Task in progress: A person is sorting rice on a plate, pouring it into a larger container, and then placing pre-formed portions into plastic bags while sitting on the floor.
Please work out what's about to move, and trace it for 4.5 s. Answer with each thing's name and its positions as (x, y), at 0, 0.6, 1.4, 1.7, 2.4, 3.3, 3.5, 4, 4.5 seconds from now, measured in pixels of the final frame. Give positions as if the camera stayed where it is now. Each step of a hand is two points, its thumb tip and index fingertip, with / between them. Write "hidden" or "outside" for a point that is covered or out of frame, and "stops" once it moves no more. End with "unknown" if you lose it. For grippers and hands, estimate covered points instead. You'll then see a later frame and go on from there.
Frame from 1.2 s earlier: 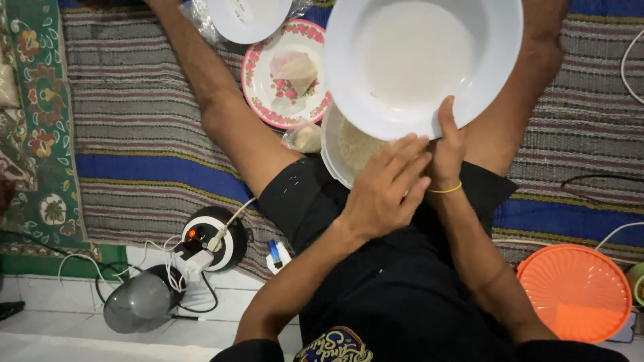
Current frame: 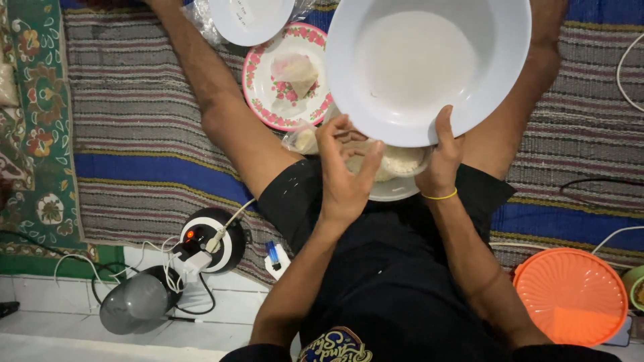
large white plate: (428, 55) (448, 47) (465, 51) (401, 116) (392, 118) (394, 129) stops
clear plastic cup: (402, 158) (397, 149) (374, 158) (364, 162) (380, 148) (389, 152) (389, 151) (430, 153) (452, 167)
small open plastic bag of rice: (296, 72) (296, 72) (296, 72) (296, 72) (296, 72) (296, 72) (299, 75) (331, 80) (390, 140)
left hand: (384, 145)/(348, 116) (376, 140)/(382, 128) (347, 152)/(367, 145) (351, 158)/(361, 141) (373, 131)/(369, 122) (300, 68)/(276, 50) (290, 66)/(286, 67) (319, 60)/(325, 66) (380, 109)/(369, 72)
right hand: (452, 110)/(441, 93) (447, 105)/(443, 82) (483, 109)/(503, 78) (435, 142)/(435, 137) (432, 136)/(451, 123) (373, 192)/(406, 114) (376, 176)/(399, 121) (407, 183)/(443, 121) (426, 205)/(471, 137)

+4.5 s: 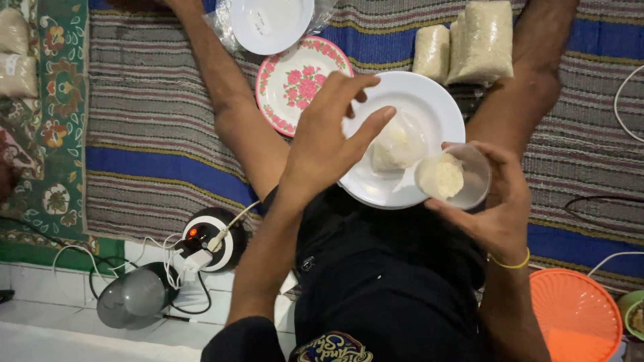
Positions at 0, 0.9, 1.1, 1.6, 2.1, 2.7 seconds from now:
clear plastic cup: (453, 176) (363, 144) (365, 138) (377, 138) (386, 132) (408, 132)
small open plastic bag of rice: (395, 146) (406, 146) (407, 145) (415, 149) (420, 147) hidden
left hand: (388, 116)/(379, 82) (362, 161)/(354, 118) (372, 145)/(360, 106) (406, 164)/(373, 103) (412, 166)/(380, 92) (407, 178)/(418, 97)
right hand: (427, 211)/(471, 148) (406, 168)/(408, 141) (403, 155)/(400, 155) (398, 161)/(395, 161) (407, 169)/(404, 163) (408, 176)/(404, 155)

